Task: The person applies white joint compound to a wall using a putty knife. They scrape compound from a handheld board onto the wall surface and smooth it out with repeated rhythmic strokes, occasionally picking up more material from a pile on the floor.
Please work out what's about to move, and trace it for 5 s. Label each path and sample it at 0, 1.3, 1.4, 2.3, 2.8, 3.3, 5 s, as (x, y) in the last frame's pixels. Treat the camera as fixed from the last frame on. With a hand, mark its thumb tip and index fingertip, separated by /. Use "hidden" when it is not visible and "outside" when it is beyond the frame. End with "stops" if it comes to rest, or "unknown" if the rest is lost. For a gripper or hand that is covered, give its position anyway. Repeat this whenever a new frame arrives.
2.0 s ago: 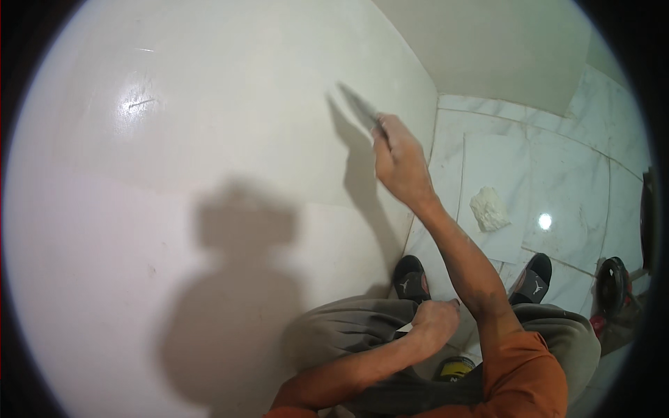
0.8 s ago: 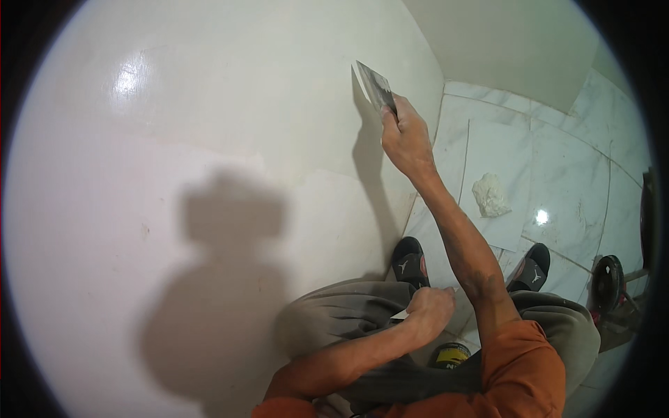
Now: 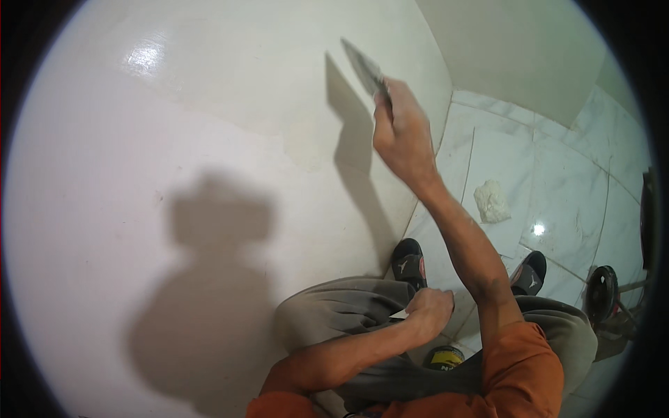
metal putty scraper with black grip: (366, 71) (354, 29) (344, 32) (359, 103) (332, 112) (370, 100) (318, 206)
right hand: (380, 104)/(374, 78) (365, 56)/(364, 32) (353, 63)/(351, 34) (373, 142)/(359, 111) (357, 142)/(344, 109) (383, 139)/(374, 111) (349, 215)/(331, 193)

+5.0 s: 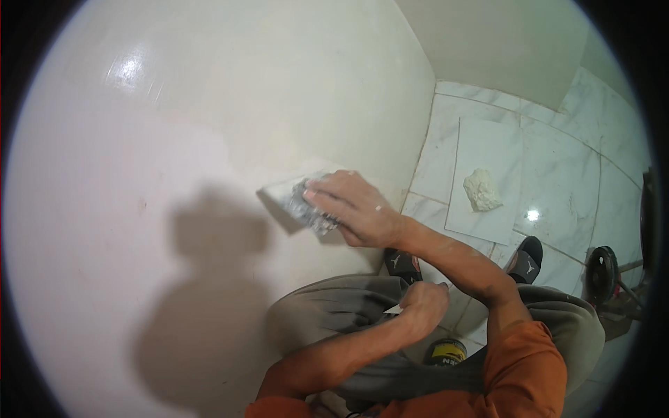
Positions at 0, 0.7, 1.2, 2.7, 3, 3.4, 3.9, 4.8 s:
metal putty scraper with black grip: (303, 202) (394, 95) (345, 159) (549, 144) (542, 145) (540, 154) stops
wide compound-covered scraper: (394, 309) (428, 248) (451, 269) (502, 319) (492, 297) (449, 269) (415, 242) (418, 241)
left hand: (431, 303)/(433, 295) (402, 283)/(402, 271) (422, 303)/(413, 291) (483, 337)/(476, 312) (473, 309)/(464, 278) (423, 265)/(435, 238) (388, 238)/(400, 217) (381, 238)/(395, 202)
right hand: (335, 209)/(314, 188) (394, 105)/(393, 94) (363, 177)/(346, 151) (567, 154)/(563, 142) (558, 152)/(548, 143) (559, 150)/(549, 144) (557, 151)/(547, 144) (548, 159)/(545, 146)

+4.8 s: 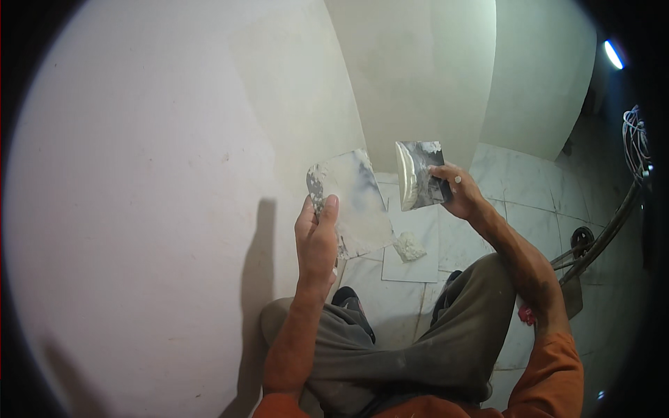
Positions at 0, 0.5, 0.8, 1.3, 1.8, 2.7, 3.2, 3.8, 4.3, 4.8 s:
metal putty scraper with black grip: (422, 175) (421, 173) (420, 173) (399, 84) (264, 45) (255, 45) (262, 73) (285, 126) (313, 165) (258, 27)
wide compound-covered scraper: (351, 205) (349, 206) (350, 209) (361, 211) (393, 210) (404, 200) (396, 202) (390, 214) (396, 207) (396, 215)
left hand: (332, 196)/(337, 187) (331, 196)/(336, 188) (330, 197)/(337, 188) (350, 199)/(349, 195) (386, 226)/(381, 223) (397, 221)/(392, 213) (384, 225)/(384, 215) (387, 226)/(384, 221) (388, 218)/(384, 216) (387, 231)/(384, 228)
right hand: (430, 176)/(427, 171) (428, 174)/(427, 174) (433, 170)/(427, 167) (409, 96)/(400, 85) (287, 47)/(265, 35) (274, 51)/(255, 30) (287, 78)/(263, 61) (305, 133)/(285, 117) (328, 170)/(314, 153) (279, 32)/(260, 11)

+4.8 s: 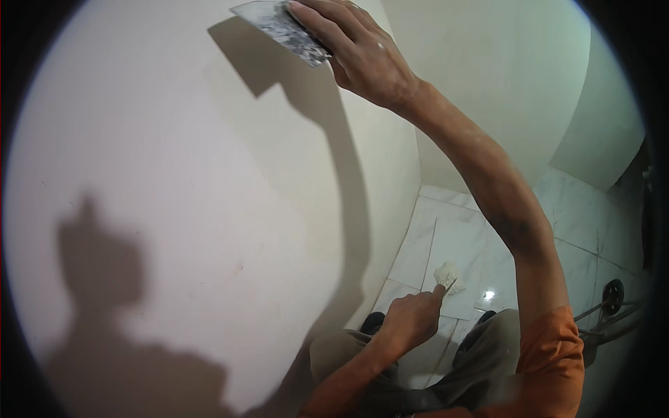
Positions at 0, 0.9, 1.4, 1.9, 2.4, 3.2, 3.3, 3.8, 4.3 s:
metal putty scraper with black grip: (284, 28) (342, 215) (348, 193) (240, 88) (326, 230) (297, 49) (292, 42) (323, 131) (363, 235)
wide compound-covered scraper: (448, 287) (443, 312) (439, 309) (445, 309) (442, 315) (445, 311) (443, 312) (439, 321) (436, 317)
left hand: (435, 305)/(433, 299) (429, 326)/(428, 319) (427, 321)/(426, 313) (425, 327)/(428, 316) (424, 331)/(427, 320) (425, 325)/(430, 317) (422, 327)/(427, 318) (416, 337)/(420, 331) (420, 331)/(423, 325)
right hand: (322, 35)/(285, 4) (359, 225)/(343, 209) (373, 203)/(357, 184) (291, 92)/(256, 61) (344, 240)/(328, 227) (336, 65)/(310, 35) (326, 39)/(293, 8) (349, 147)/(327, 126) (379, 240)/(366, 231)

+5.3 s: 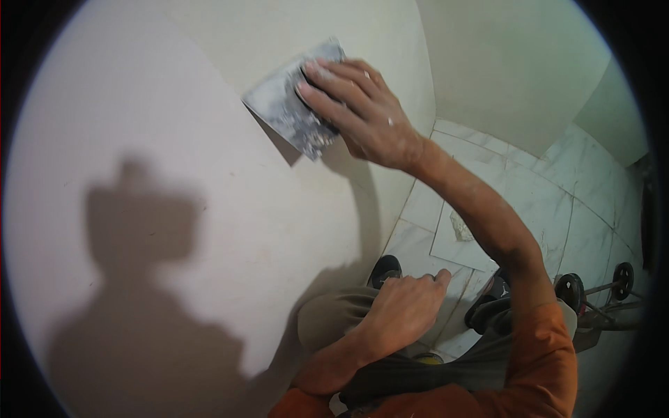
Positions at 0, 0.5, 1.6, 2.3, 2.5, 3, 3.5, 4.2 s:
metal putty scraper with black grip: (298, 99) (343, 181) hidden (330, 130) (342, 166) (483, 83) (522, 92) (530, 94)
wide compound-covered scraper: (452, 274) (460, 269) (451, 278) (446, 290) (441, 272) (454, 242) (417, 208) (380, 166)
left hand: (429, 293)/(432, 285) (432, 288)/(432, 281) (409, 301)/(418, 279) (419, 306)/(411, 286) (417, 285)/(412, 263) (462, 241)/(458, 198) (413, 189)/(421, 178) (354, 142)/(370, 137)
right hand: (338, 108)/(302, 88) (359, 194)/(344, 178) unknown

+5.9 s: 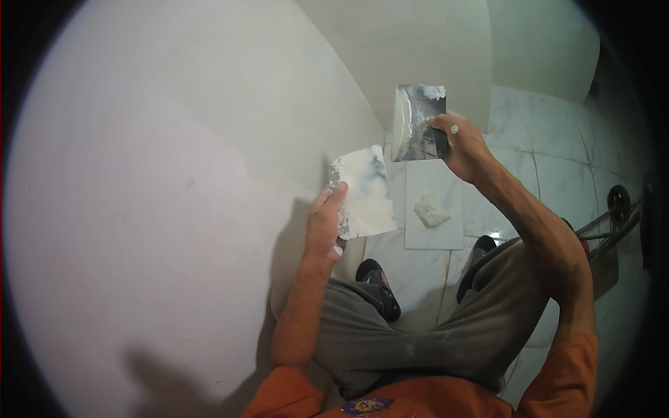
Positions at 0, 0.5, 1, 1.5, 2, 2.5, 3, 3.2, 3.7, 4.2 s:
metal putty scraper with black grip: (420, 123) (419, 122) (416, 116) (354, 207) (371, 189) (409, 135) (421, 157) (419, 162) (397, 174) (391, 181)
wide compound-covered scraper: (362, 193) (361, 193) (361, 193) (355, 159) (341, 171) (339, 180) (320, 172) (318, 173) (303, 170) (317, 156)
left hand: (342, 183)/(353, 180) (341, 183)/(352, 177) (344, 183)/(356, 178) (345, 201)/(355, 180) (333, 182)/(347, 172) (316, 176)/(326, 163) (297, 176)/(306, 165) (298, 178)/(311, 176) (294, 182)/(297, 179) (320, 183)/(309, 168)
right hand: (432, 121)/(431, 123) (433, 118)/(432, 121) (432, 124)/(421, 116) (392, 210)/(349, 206) (401, 193)/(368, 192) (450, 148)/(421, 135) (432, 158)/(433, 165) (427, 163)/(425, 163) (408, 179)/(403, 164) (397, 184)/(392, 168)

